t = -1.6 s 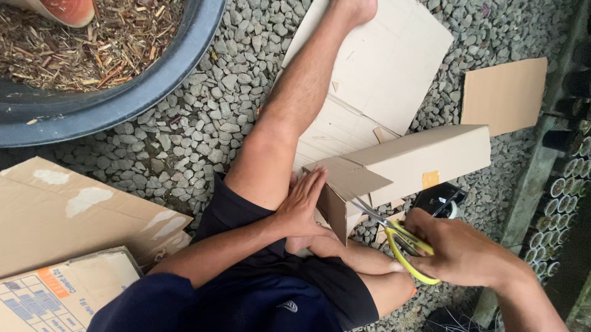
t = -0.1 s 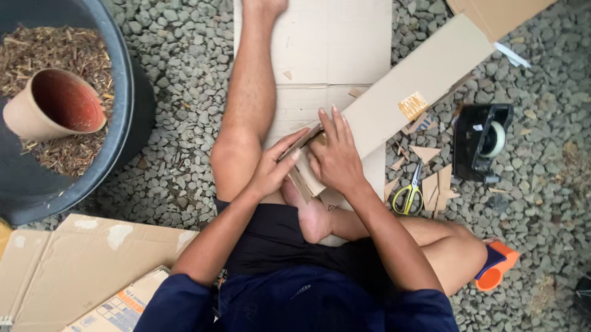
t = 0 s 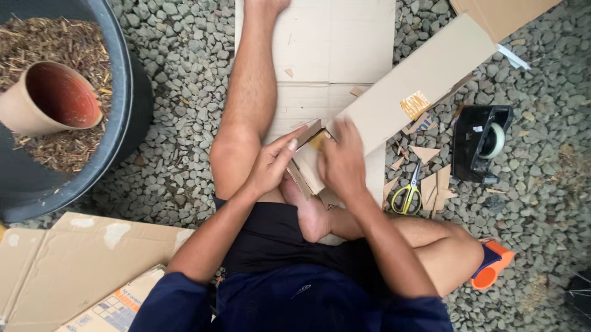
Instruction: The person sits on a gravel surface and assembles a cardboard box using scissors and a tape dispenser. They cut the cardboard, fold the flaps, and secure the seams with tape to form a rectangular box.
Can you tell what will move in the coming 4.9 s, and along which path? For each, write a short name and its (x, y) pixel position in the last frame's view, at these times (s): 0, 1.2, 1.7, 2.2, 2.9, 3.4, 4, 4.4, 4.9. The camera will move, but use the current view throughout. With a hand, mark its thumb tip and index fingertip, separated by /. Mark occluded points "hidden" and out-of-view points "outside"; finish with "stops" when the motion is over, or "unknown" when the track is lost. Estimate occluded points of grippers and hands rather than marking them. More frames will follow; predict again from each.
long cardboard box: (395, 101) (400, 108) (413, 105) (410, 100) (403, 106) (396, 108) (374, 93) (385, 92) (387, 105)
left hand: (293, 145)/(303, 130) (331, 161)/(326, 117) (310, 186)/(310, 168) (325, 150)/(312, 138) (347, 156)/(345, 121) (352, 164)/(348, 109) (339, 140)/(330, 85) (335, 144)/(340, 87) (337, 150)/(344, 94)
right hand: (323, 154)/(327, 146) (330, 181)/(345, 165) (334, 183)/(352, 167) (340, 174)/(364, 159) (363, 166)/(368, 151) (366, 148)/(366, 143) (328, 159)/(328, 157) (322, 156)/(327, 145) (324, 156)/(331, 145)

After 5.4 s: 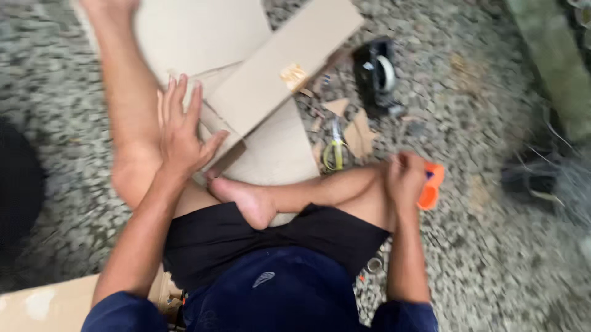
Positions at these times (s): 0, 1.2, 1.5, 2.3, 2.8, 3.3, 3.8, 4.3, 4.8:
long cardboard box: (277, 78) (262, 93) (268, 92) (268, 85) (268, 85) (268, 85) (268, 85) (253, 86) (256, 87)
orange and blue tape dispenser: (429, 184) hidden hidden (267, 222) (235, 219) (222, 162) (236, 154) stops
red and white plastic wrapper: hidden (434, 197) (395, 144) stops
left hand: (216, 132)/(191, 89) (214, 177)/(203, 158) (224, 176)/(205, 159) (199, 259)/(205, 237) (174, 211)/(179, 205) (135, 113)/(136, 113) (182, 111)/(179, 110) (187, 186)/(181, 121) (207, 172)/(161, 122)
right hand: (389, 155)/(395, 152) (167, 221)/(159, 251) (189, 224)/(186, 236) (242, 267)/(250, 251) (200, 263)/(202, 249) (182, 206)/(204, 188) (197, 189)/(217, 176) (203, 191)/(220, 176) (208, 192)/(222, 175)

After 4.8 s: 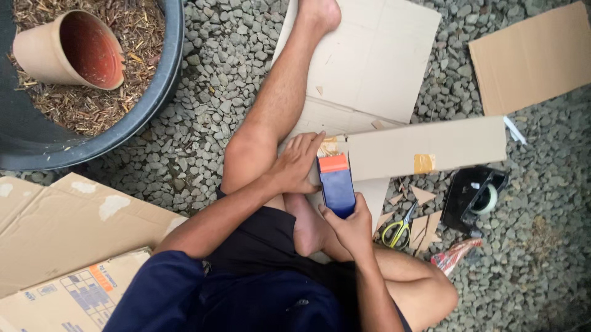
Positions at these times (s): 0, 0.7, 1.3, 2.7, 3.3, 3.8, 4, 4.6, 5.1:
long cardboard box: (406, 150) (409, 141) (403, 129) (397, 106) (395, 114) (396, 102) (399, 106) (398, 105) (404, 102)
orange and blue tape dispenser: (337, 183) (338, 206) (341, 184) (338, 121) (342, 117) (339, 114) (338, 116) (344, 188) (343, 186)
left hand: (319, 184)/(321, 129) (330, 181)/(319, 127) (317, 157)/(311, 112) (325, 156)/(320, 151) (325, 143)/(309, 133) (320, 116)/(303, 87) (316, 115)/(308, 90) (309, 107)/(304, 90) (321, 116)/(320, 106)
right hand: (321, 203)/(338, 197) (326, 226)/(347, 224) (328, 201)/(355, 197) (324, 102)/(349, 111) (330, 101)/(349, 114) (331, 103)/(354, 118) (330, 107)/(355, 120) (332, 204)/(355, 205) (331, 202)/(354, 203)

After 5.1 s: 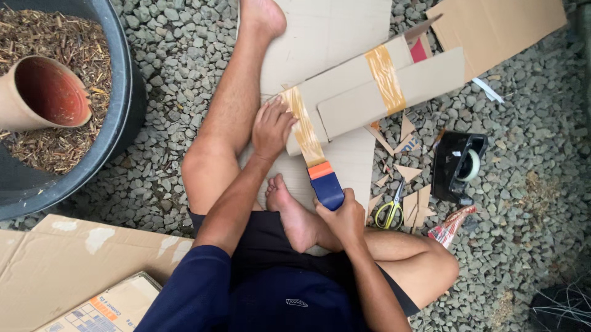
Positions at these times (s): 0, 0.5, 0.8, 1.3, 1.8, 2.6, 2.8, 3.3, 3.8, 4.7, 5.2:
long cardboard box: (369, 92) (370, 95) (372, 91) (369, 91) (365, 96) (367, 90) (368, 85) (370, 91) (371, 89) (361, 112) (366, 111)
orange and blue tape dispenser: (326, 184) (329, 188) (329, 190) (324, 184) (318, 169) (323, 172) (325, 176) (324, 169) (332, 163) (403, 204) (403, 204)
left hand: (293, 120)/(291, 110) (304, 153)/(288, 112) (304, 153)/(285, 113) (302, 155)/(287, 113) (300, 158)/(289, 112) (323, 144)/(320, 86) (322, 142)/(319, 85) (328, 152)/(313, 97) (317, 143)/(311, 101) (333, 100)/(318, 99) (326, 159)/(315, 112)
right hand: (316, 202)/(340, 199) (316, 204)/(342, 200) (317, 206)/(342, 202) (314, 200)/(338, 197) (308, 183)/(330, 180) (312, 187)/(333, 183) (314, 192)/(336, 188) (312, 181)/(333, 178) (319, 177)/(337, 180) (352, 134)/(354, 135) (346, 171)/(373, 149)

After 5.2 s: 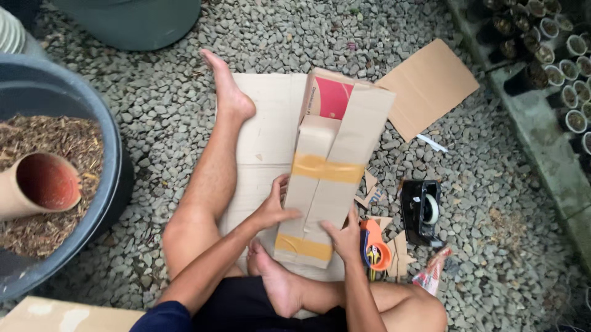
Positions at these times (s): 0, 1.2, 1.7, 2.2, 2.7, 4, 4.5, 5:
long cardboard box: (331, 166) (347, 282) (351, 302) (348, 268) (365, 325) (342, 315) (343, 301) (342, 303)
left hand: (301, 212)/(287, 172) (318, 323)/(288, 246) outside/(298, 295) (325, 244)/(334, 206) (324, 328)/(344, 258) (278, 290)/(356, 240) (290, 297)/(344, 221) (297, 299)/(345, 239)
right hand: (321, 222)/(343, 198) (346, 297)/(353, 273) (343, 301)/(348, 272) (370, 277)/(373, 264) outside/(377, 301) (417, 321)/(368, 282) (434, 296)/(376, 276) (420, 292)/(368, 275)

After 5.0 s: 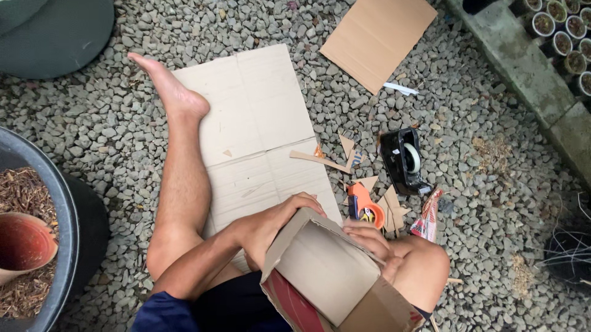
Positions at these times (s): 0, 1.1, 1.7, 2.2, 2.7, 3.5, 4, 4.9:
long cardboard box: (332, 272) (284, 193) (295, 165) (265, 156) (257, 154) (283, 154) (292, 140) (335, 251)
yellow-handled scissors: (367, 218) (367, 218) (367, 218) (367, 218) (367, 218) (367, 218) (380, 209) (468, 259)
left hand: (285, 281)/(319, 210) (274, 243)/(283, 202) (273, 196)/(265, 179) (270, 193)/(249, 170) (275, 200)/(261, 174) (272, 180)/(260, 158) (300, 185)/(289, 164) (282, 268)/(305, 196)
right hand: (408, 239)/(357, 237) (519, 287)/(503, 274) outside (421, 288)/(424, 286) (431, 248)/(434, 244) (394, 280)/(398, 270) (377, 213)/(380, 213) (449, 251)/(466, 233)

